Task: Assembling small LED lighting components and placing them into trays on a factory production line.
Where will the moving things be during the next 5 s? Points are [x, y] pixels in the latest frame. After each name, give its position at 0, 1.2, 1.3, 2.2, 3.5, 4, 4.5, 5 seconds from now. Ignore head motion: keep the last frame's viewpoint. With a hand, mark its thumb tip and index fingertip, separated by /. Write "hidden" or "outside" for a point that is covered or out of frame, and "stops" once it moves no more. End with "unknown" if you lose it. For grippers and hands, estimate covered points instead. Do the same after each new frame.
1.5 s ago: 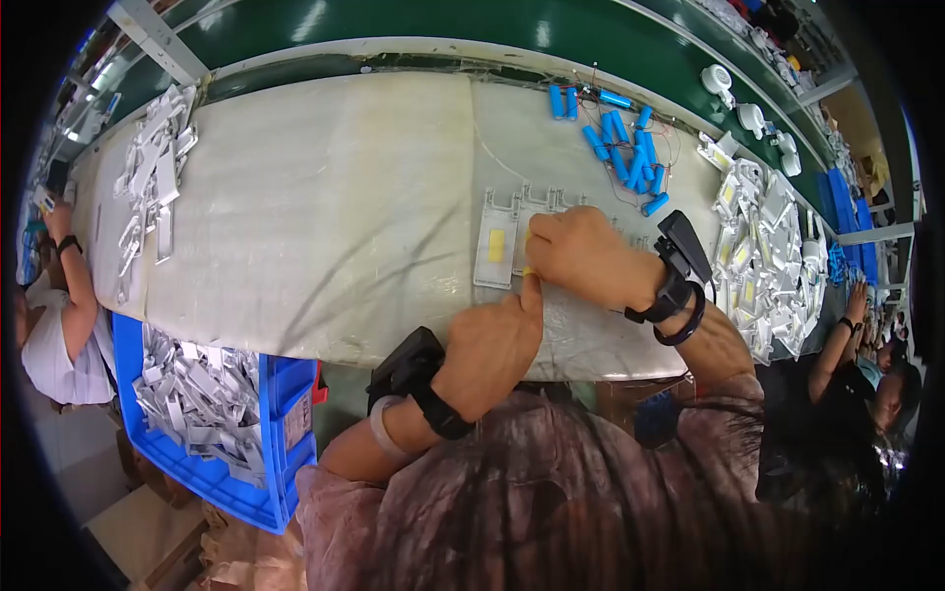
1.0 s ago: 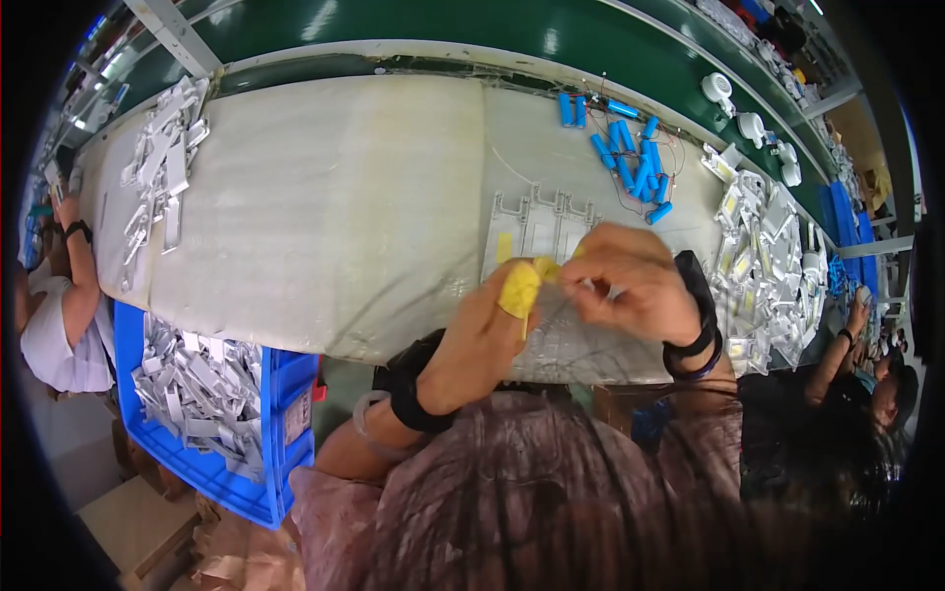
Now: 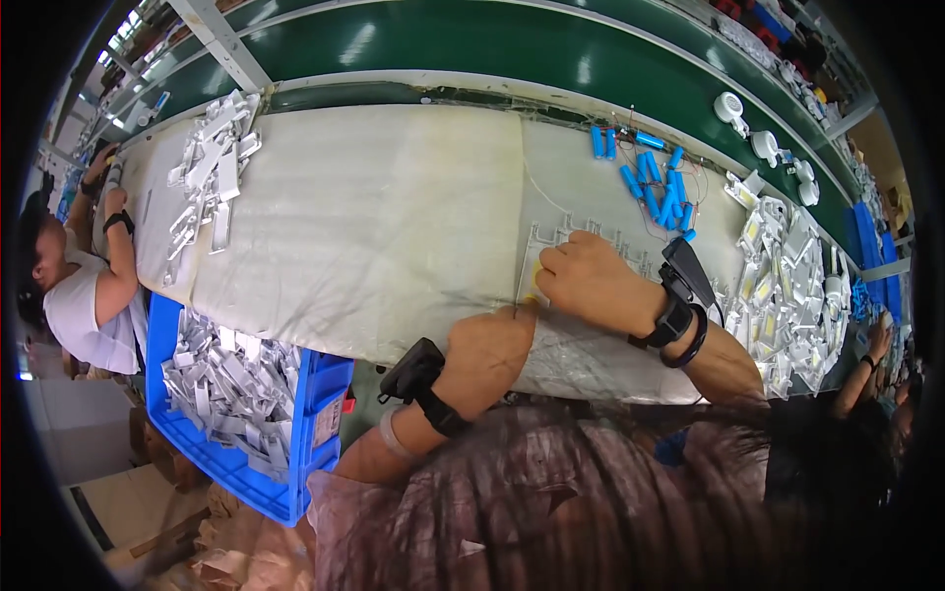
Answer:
white mini fan assembly with blue battery: [729, 111] [729, 111] [729, 111] [729, 111] [729, 111] [729, 111] [677, 76] [575, 150]
left hand: [511, 333]/[526, 300] [546, 298]/[558, 334] [596, 311]/[600, 326] [634, 444]/[648, 440] [566, 296]/[590, 289] [450, 166]/[465, 161] [460, 164]/[476, 153] [541, 174]/[535, 119]
right hand: [558, 292]/[559, 288] [554, 389]/[561, 373] [656, 367]/[643, 343] [634, 373]/[631, 368] [893, 249]/[883, 240] [702, 106]/[700, 118] [678, 50]/[676, 47] [579, 94]/[560, 84]

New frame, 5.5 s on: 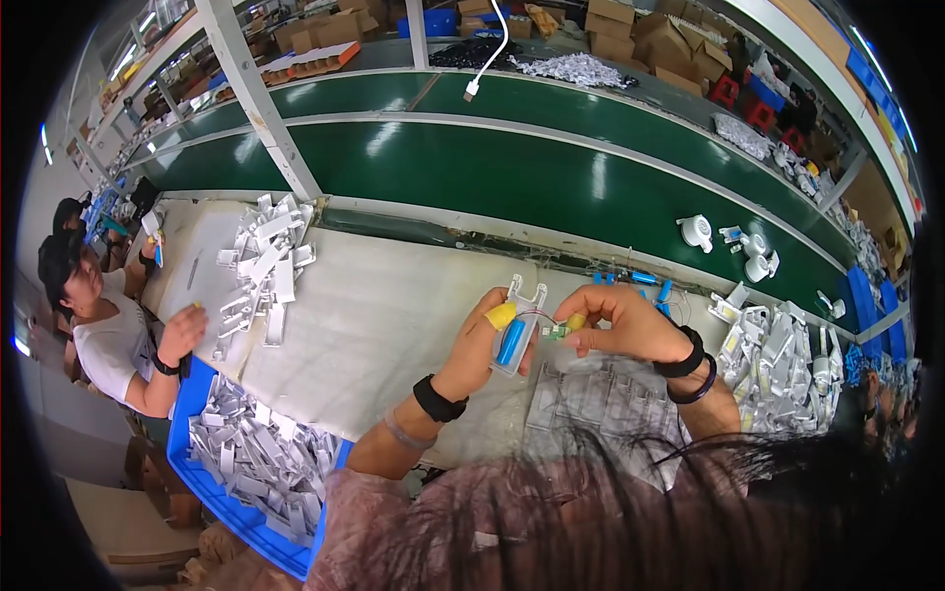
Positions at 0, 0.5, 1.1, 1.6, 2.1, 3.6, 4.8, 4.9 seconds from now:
white mini fan assembly with blue battery: [529, 331] [544, 326] [548, 318] [547, 320] [547, 318] [417, 160] stops
white mini fan assembly with blue battery: [695, 232] [695, 232] [695, 232] [695, 232] [695, 232] [577, 235] [546, 323] [547, 324]
left hand: [516, 315]/[525, 298] [538, 316]/[546, 299] [544, 341]/[555, 311] [546, 341]/[559, 315] [547, 334]/[556, 312] [530, 279]/[517, 234] [528, 340]/[533, 286] [529, 338]/[534, 285]
right hand: [569, 343]/[558, 323] [587, 320]/[585, 313] [572, 339]/[569, 331] [570, 334]/[571, 325] [565, 335]/[567, 326] [615, 189]/[598, 176] [557, 338]/[543, 344] [558, 336]/[544, 342]

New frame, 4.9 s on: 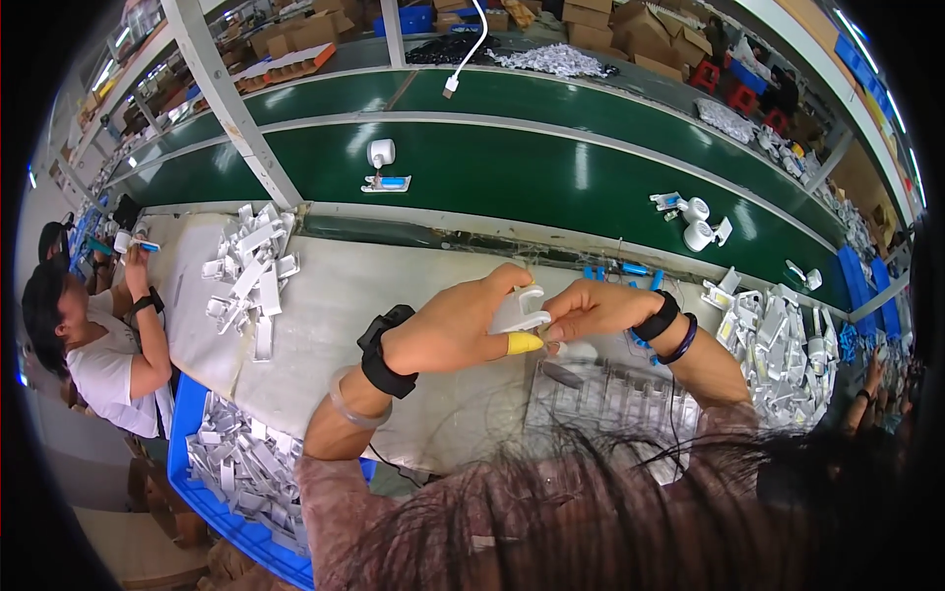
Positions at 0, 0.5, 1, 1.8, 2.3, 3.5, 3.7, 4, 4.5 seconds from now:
white mini fan assembly with blue battery: [537, 322] [532, 314] [517, 305] [525, 299] [523, 297] [449, 165] [384, 168] stops
white mini fan assembly with blue battery: [684, 207] [684, 207] [684, 207] [684, 207] [684, 207] [630, 189] [633, 191] [613, 190] [536, 265]
left hand: [522, 341]/[523, 286] [510, 300]/[517, 272] [519, 305]/[525, 277] [523, 321]/[536, 285] [536, 321]/[535, 290] [413, 176]/[413, 182] [391, 175]/[387, 176] [402, 204]/[404, 189] [535, 281]/[521, 213]
right hand: [551, 337]/[537, 343] [542, 330]/[554, 317] [546, 308]/[544, 296] [549, 314]/[551, 306] [547, 314]/[549, 305] [628, 208]/[622, 193] [629, 205]/[625, 197] [619, 181]/[623, 177] [542, 257]/[538, 241]

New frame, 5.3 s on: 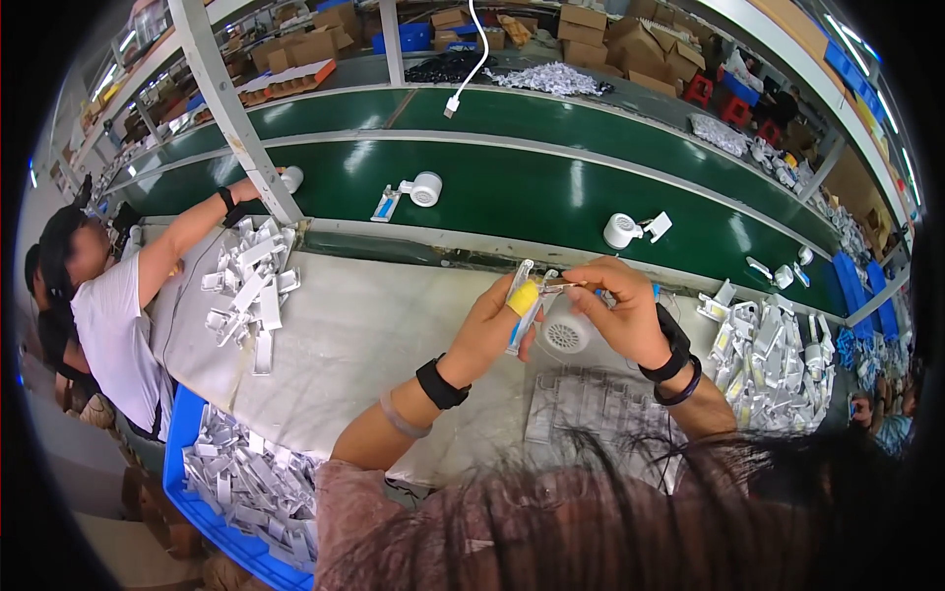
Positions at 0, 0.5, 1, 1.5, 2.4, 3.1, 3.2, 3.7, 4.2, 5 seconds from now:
white mini fan assembly with blue battery: [543, 316] [542, 301] [547, 296] [548, 296] [545, 216] [456, 169] [374, 169] stops
white mini fan assembly with blue battery: [635, 229] [635, 229] [635, 229] [635, 229] [635, 229] [590, 214] [587, 207] [520, 237] [528, 268] [518, 263]
left hand: [531, 298]/[540, 285] [540, 318]/[553, 285] [547, 323]/[562, 293] [550, 318]/[555, 286] [516, 229]/[536, 264] [428, 215]/[422, 196] [470, 233]/[472, 222] [504, 244]/[518, 255] [498, 258]/[505, 256] [520, 286]/[530, 265]
right hand: [572, 301]/[570, 282] [574, 318]/[570, 310] [574, 318]/[573, 312] [567, 316]/[570, 308] [594, 237]/[596, 223] [621, 235]/[622, 221] [613, 233]/[618, 221] [542, 269]/[539, 237] [539, 281]/[537, 281] [550, 280]/[555, 271]

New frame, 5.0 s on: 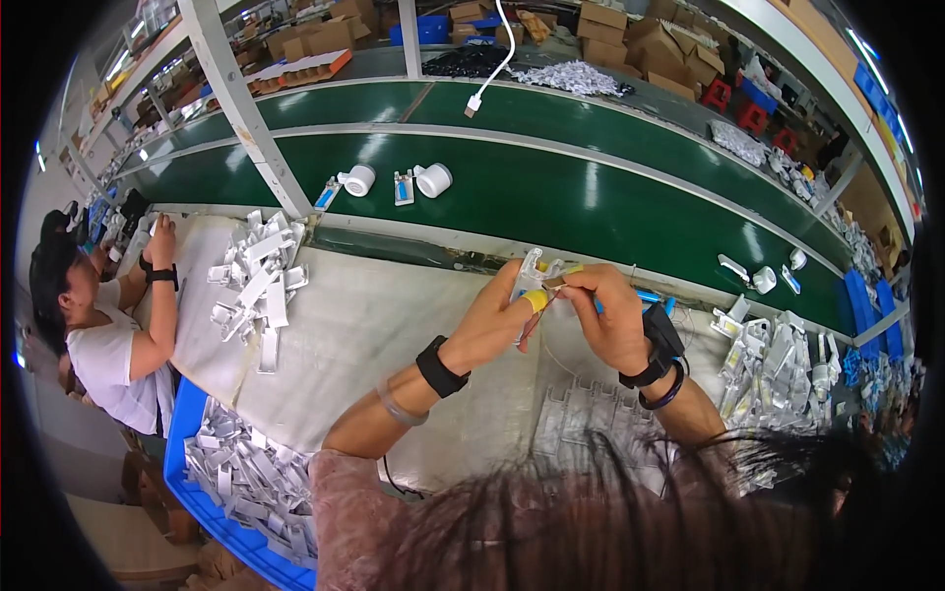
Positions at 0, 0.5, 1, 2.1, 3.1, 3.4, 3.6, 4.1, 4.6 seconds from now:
white mini fan assembly with blue battery: [542, 295] [551, 300] [556, 300] [557, 294] [566, 288] [564, 286] [565, 287] [563, 286] [559, 293]
left hand: [534, 297]/[545, 275] [543, 308]/[555, 275] [548, 316]/[557, 281] [554, 301]/[560, 279] [561, 305]/[564, 292] [558, 306]/[561, 279] [562, 310]/[565, 292] [558, 312]/[566, 287] [568, 330]/[568, 290]
right hand: [566, 292]/[571, 283] [569, 303]/[571, 296] [574, 303]/[576, 296] [569, 301]/[572, 296] [571, 309]/[573, 299] [569, 310]/[570, 300] [571, 311]/[573, 301] [572, 310]/[573, 300] [577, 324]/[577, 315]

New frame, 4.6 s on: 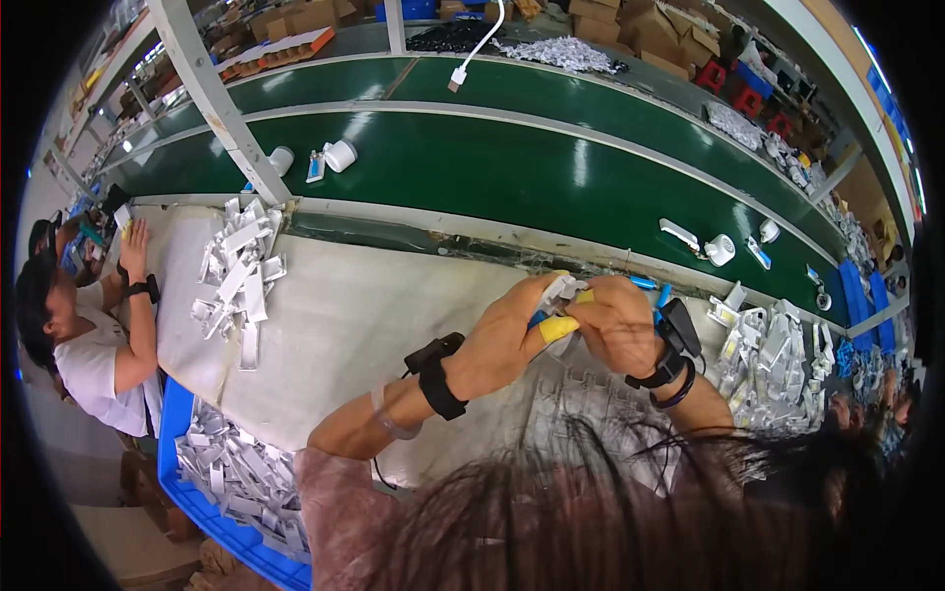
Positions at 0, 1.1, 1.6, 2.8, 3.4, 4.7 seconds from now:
white mini fan assembly with blue battery: [560, 306] [567, 312] [566, 312] [573, 302] [475, 164] [480, 160]
white mini fan assembly with blue battery: [704, 245] [704, 245] [704, 245] [704, 245] [650, 224] [553, 312]
left hand: [562, 322]/[563, 279] [568, 334]/[565, 276] [567, 326]/[568, 282] [556, 307]/[565, 281] [452, 190]/[448, 156] [518, 327]/[523, 295]
right hand: [572, 315]/[573, 308] [576, 322]/[580, 315] [574, 319]/[581, 312] [568, 310]/[573, 298] [656, 244]/[657, 237] [570, 316]/[573, 309]

